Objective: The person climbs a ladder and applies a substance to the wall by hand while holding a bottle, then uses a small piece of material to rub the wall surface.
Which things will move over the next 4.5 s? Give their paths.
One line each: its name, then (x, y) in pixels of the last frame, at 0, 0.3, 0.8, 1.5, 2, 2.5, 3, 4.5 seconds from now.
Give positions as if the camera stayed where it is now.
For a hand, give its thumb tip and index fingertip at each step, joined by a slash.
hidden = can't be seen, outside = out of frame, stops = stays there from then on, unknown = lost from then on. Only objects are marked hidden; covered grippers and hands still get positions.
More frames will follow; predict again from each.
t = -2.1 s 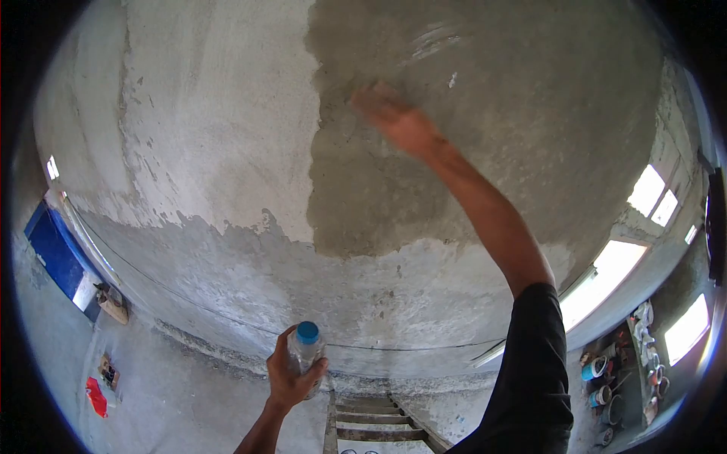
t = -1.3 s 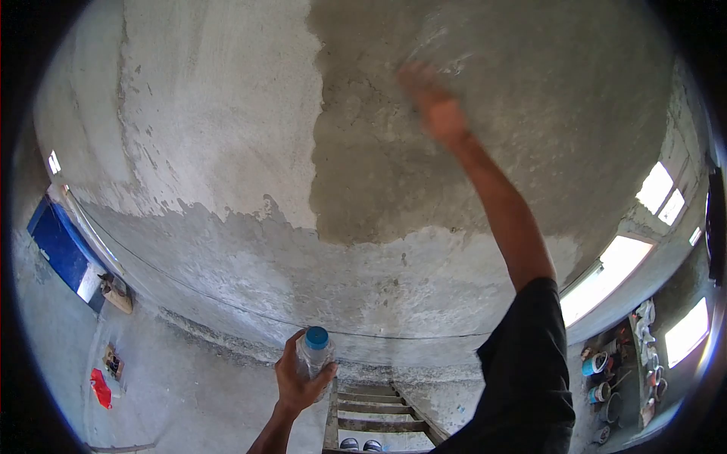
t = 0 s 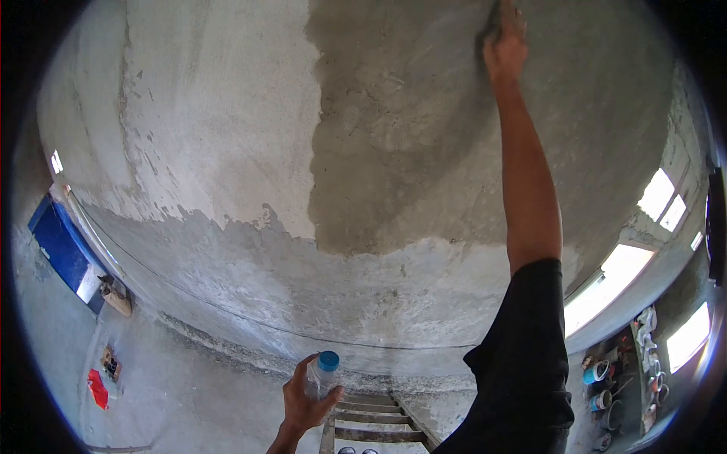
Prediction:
clear plastic bottle with blue cap: (323, 378) (331, 378) (330, 380) (326, 386) (337, 389) (337, 390) (346, 397) (316, 367)
small gray-brown sponge pad: (493, 27) (494, 31) (496, 37) (499, 46) (520, 64) (499, 88) (388, 366) hidden
left hand: (342, 388)/(318, 358) (348, 388)/(324, 357) (346, 391)/(321, 361) (342, 395)/(318, 367) (355, 398)/(331, 369) (355, 401)/(331, 370) (351, 414)/(337, 381) (332, 375)/(308, 344)
right hand: (485, 34)/(488, 4) (409, 90)/(373, 71) (406, 105)/(368, 89) (482, 63)/(486, 31) (495, 77)/(502, 45) (483, 107)/(487, 77) (388, 358)/(381, 350) (414, 129)/(393, 100)

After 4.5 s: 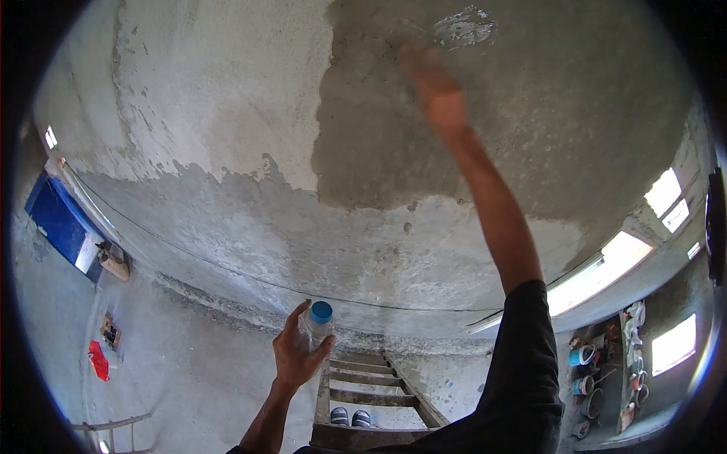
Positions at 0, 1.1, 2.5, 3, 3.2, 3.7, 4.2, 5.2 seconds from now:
clear plastic bottle with blue cap: (316, 329) (329, 341) (335, 347) (333, 345) (332, 349) (331, 347) (333, 350) (347, 348)
left hand: (332, 338)/(308, 304) (345, 349)/(321, 313) (349, 358)/(328, 322) (348, 358)/(326, 322) (350, 360)/(327, 324) (350, 359)/(328, 324) (350, 362)/(327, 326) (364, 362)/(343, 325)
right hand: (432, 81)/(413, 49) (462, 57)/(455, 22) (434, 87)/(425, 51) (422, 106)/(405, 76) (487, 42)/(488, 6) (456, 55)/(438, 20) (443, 46)/(437, 12) (461, 68)/(464, 31)

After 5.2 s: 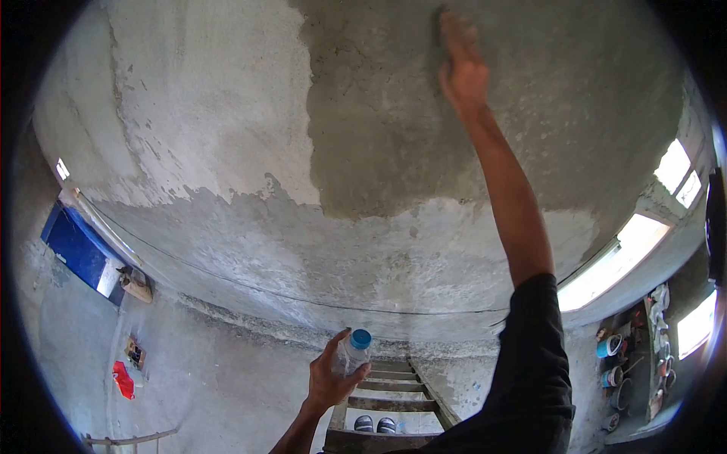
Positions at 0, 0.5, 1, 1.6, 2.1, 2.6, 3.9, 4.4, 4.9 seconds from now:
clear plastic bottle with blue cap: (352, 354) (350, 357) (348, 357) (343, 359) (352, 360) (360, 381) (348, 356) (345, 348) (349, 349)
small gray-brown sponge pad: hidden hidden hidden hidden hidden (394, 362) (467, 301) hidden hidden
left hand: (369, 367)/(347, 331) (366, 368)/(343, 334) (364, 368)/(342, 334) (358, 369)/(336, 336) (365, 369)/(344, 335) (361, 396)/(350, 364) (368, 361)/(341, 330) (363, 351)/(335, 322) (369, 354)/(342, 326)
right hand: (438, 67)/(431, 29) (459, 52)/(454, 13) (455, 54)/(451, 16) (449, 62)/(444, 31) (454, 85)/(451, 52) (396, 355)/(391, 344) (464, 302)/(465, 299) (500, 78)/(501, 46) (493, 98)/(491, 68)

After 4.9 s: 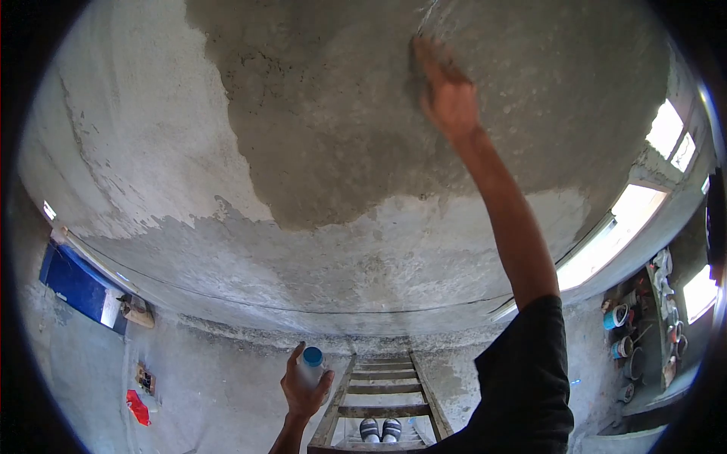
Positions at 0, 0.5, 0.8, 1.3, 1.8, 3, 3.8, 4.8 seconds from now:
clear plastic bottle with blue cap: (310, 370) (314, 376) (313, 375) (319, 378) (316, 378) (321, 380) (337, 390) (319, 368)
left hand: (332, 374)/(301, 347) (334, 378)/(305, 350) (333, 378)/(304, 350) (338, 381)/(310, 352) (338, 382)/(308, 353) (340, 383)/(311, 353) (337, 403)/(335, 374) (339, 373)/(305, 340)
right hand: (433, 74)/(421, 38) (413, 102)/(397, 65) (458, 30)/outside (448, 50)/(443, 8) (434, 64)/(426, 26) (456, 64)/(454, 23) (376, 365)/(371, 362) (428, 69)/(424, 30)

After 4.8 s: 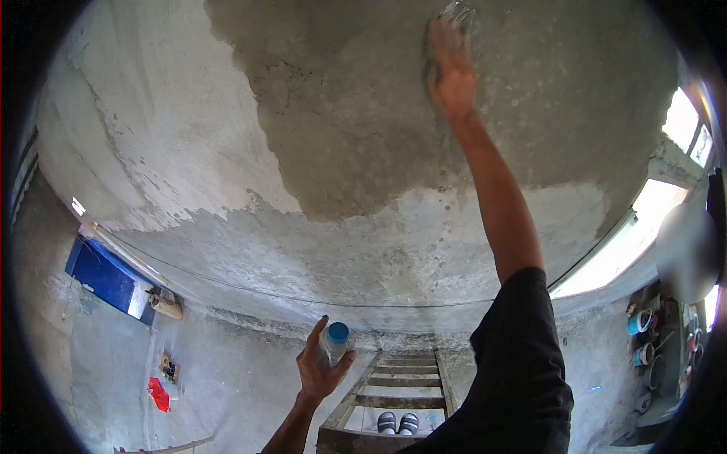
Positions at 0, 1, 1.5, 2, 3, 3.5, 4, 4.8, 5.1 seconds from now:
clear plastic bottle with blue cap: (335, 346) (332, 348) (336, 349) (340, 351) (344, 352) (340, 355) (345, 356) (370, 377) (377, 355)
small gray-brown sponge pad: hidden hidden hidden hidden hidden hidden (510, 48) (410, 368) (411, 360)
left hand: (354, 352)/(324, 319) (349, 351)/(321, 320) (354, 352)/(325, 321) (358, 353)/(329, 322) (363, 357)/(335, 325) (359, 360)/(331, 328) (362, 363)/(338, 329) (370, 377)/(379, 357) (379, 372)/(371, 334)
right hand: (435, 68)/(426, 33) (457, 36)/(442, 5) (458, 42)/(438, 17) (472, 74)/(455, 48) (445, 64)/(428, 35) (490, 34)/outside (489, 71)/(494, 38) (411, 361)/(405, 358) (409, 348)/(403, 347)

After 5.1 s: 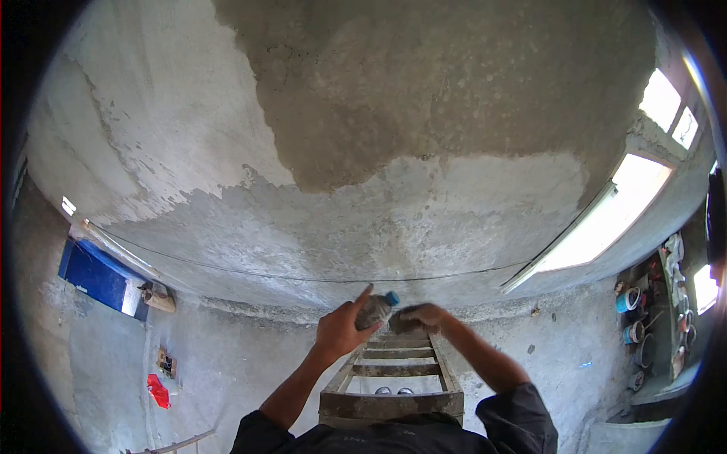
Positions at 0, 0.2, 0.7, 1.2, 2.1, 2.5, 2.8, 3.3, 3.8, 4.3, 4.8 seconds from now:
clear plastic bottle with blue cap: (373, 311) (329, 303) (316, 305) (319, 307) (327, 311) (327, 310) (326, 312) (325, 318) (330, 314) stops
small gray-brown sponge pad: (404, 321) (434, 155) hidden hidden hidden hidden hidden hidden hidden hidden hidden
left hand: (376, 328)/(366, 291) (351, 310)/(318, 274) (332, 307)/(298, 282) (335, 308)/(301, 284) (343, 313)/(308, 288) (344, 312)/(311, 286) (343, 316)/(310, 290) (342, 320)/(311, 294) (347, 317)/(317, 290) stops
right hand: (402, 309)/(397, 310) (434, 171)/(427, 154) (389, 131)/(365, 116) (379, 134)/(354, 129) (419, 117)/(394, 106) (423, 72)/(407, 58) (423, 79)/(407, 63) (416, 104)/(397, 84) (388, 105)/(363, 99) (398, 140)/(376, 132) (390, 134)/(375, 117)

